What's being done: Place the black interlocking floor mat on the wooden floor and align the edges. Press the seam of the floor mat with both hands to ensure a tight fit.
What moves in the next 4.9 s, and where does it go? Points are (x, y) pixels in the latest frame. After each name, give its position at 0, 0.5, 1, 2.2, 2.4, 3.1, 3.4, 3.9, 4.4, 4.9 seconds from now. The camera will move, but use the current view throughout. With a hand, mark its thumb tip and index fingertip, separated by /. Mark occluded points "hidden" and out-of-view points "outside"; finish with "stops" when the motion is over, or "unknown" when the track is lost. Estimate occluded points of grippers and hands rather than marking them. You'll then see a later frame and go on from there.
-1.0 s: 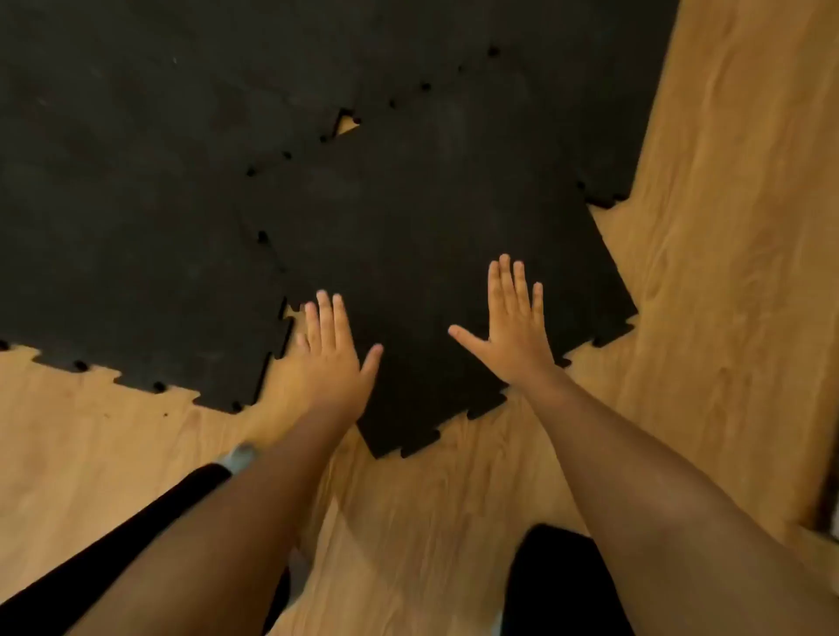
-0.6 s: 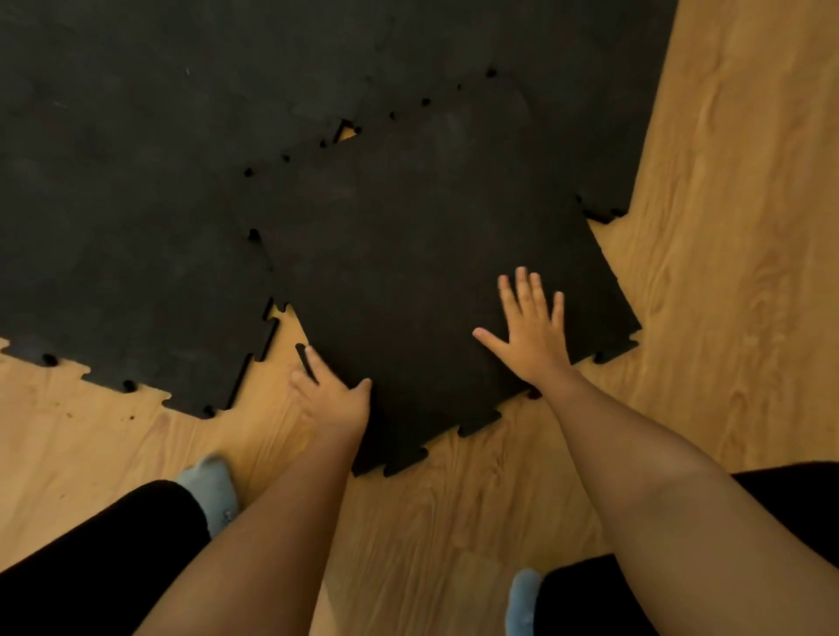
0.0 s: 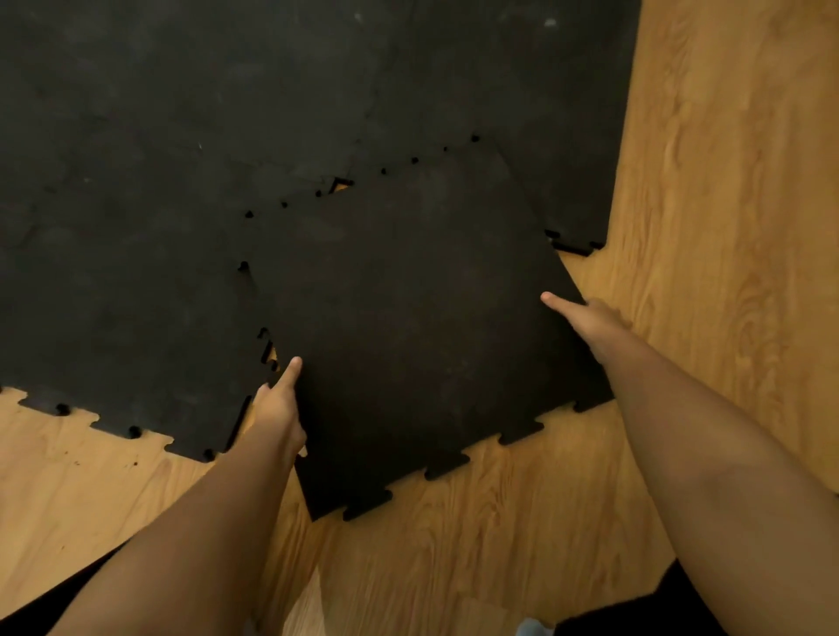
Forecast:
black interlocking floor mat tile: (414, 315) (410, 301) (441, 369) (434, 352) (432, 354) (428, 337) (427, 334) (429, 332) (429, 329) (421, 326)
left hand: (300, 360)/(268, 386) (253, 286)/(246, 294) (304, 347)/(279, 348) (306, 356)/(276, 321) (296, 407)/(245, 387) (313, 401)/(259, 388) (342, 346)/(301, 310) (331, 336)/(306, 309) (368, 287)/(327, 248) (371, 296)/(328, 248)
right hand: (541, 294)/(579, 313) (583, 338)/(580, 371) (589, 439)/(594, 465) (477, 416)/(526, 392) (393, 413)/(413, 354) (282, 387)/(279, 317) (316, 323)/(323, 258) (316, 320)/(328, 262) (348, 269)/(357, 204) (320, 205)/(343, 160)

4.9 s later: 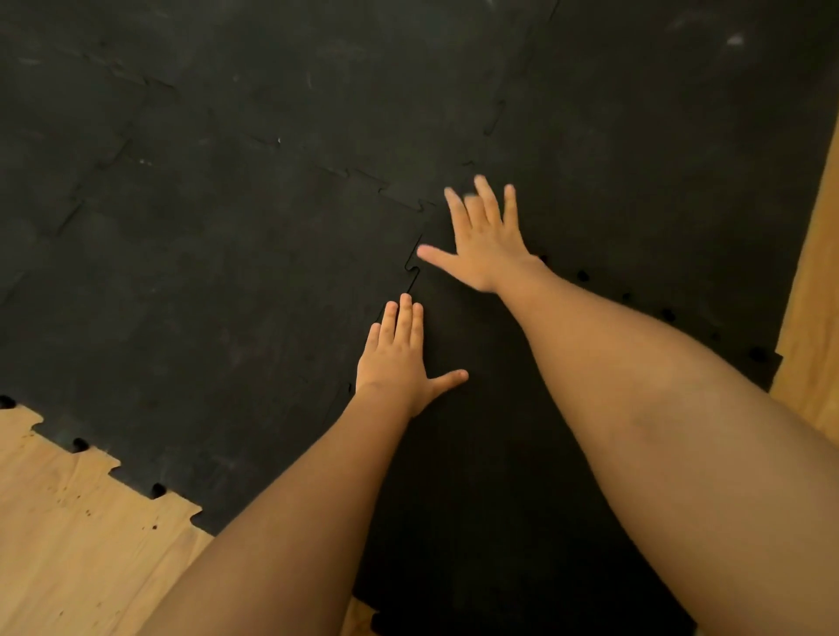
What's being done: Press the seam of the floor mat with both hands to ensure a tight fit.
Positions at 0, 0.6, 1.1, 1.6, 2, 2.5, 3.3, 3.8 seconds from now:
black interlocking floor mat tile: (522, 422) (506, 400) (508, 411) (514, 418) (516, 425) (523, 443) (538, 467) (518, 445)
left hand: (464, 371)/(416, 296) (446, 334)/(414, 281) (450, 329)/(419, 270) (451, 330)/(418, 271) (452, 329)/(419, 271) (536, 328)/(532, 257) (557, 371)/(538, 305) (528, 422)/(528, 342)
right hand: (419, 244)/(452, 186) (399, 223)/(421, 178) (442, 236)/(463, 181) (513, 279)/(556, 231) (585, 340)/(645, 294) (608, 356)/(680, 298) (634, 401)/(747, 375) (566, 436)/(684, 392)

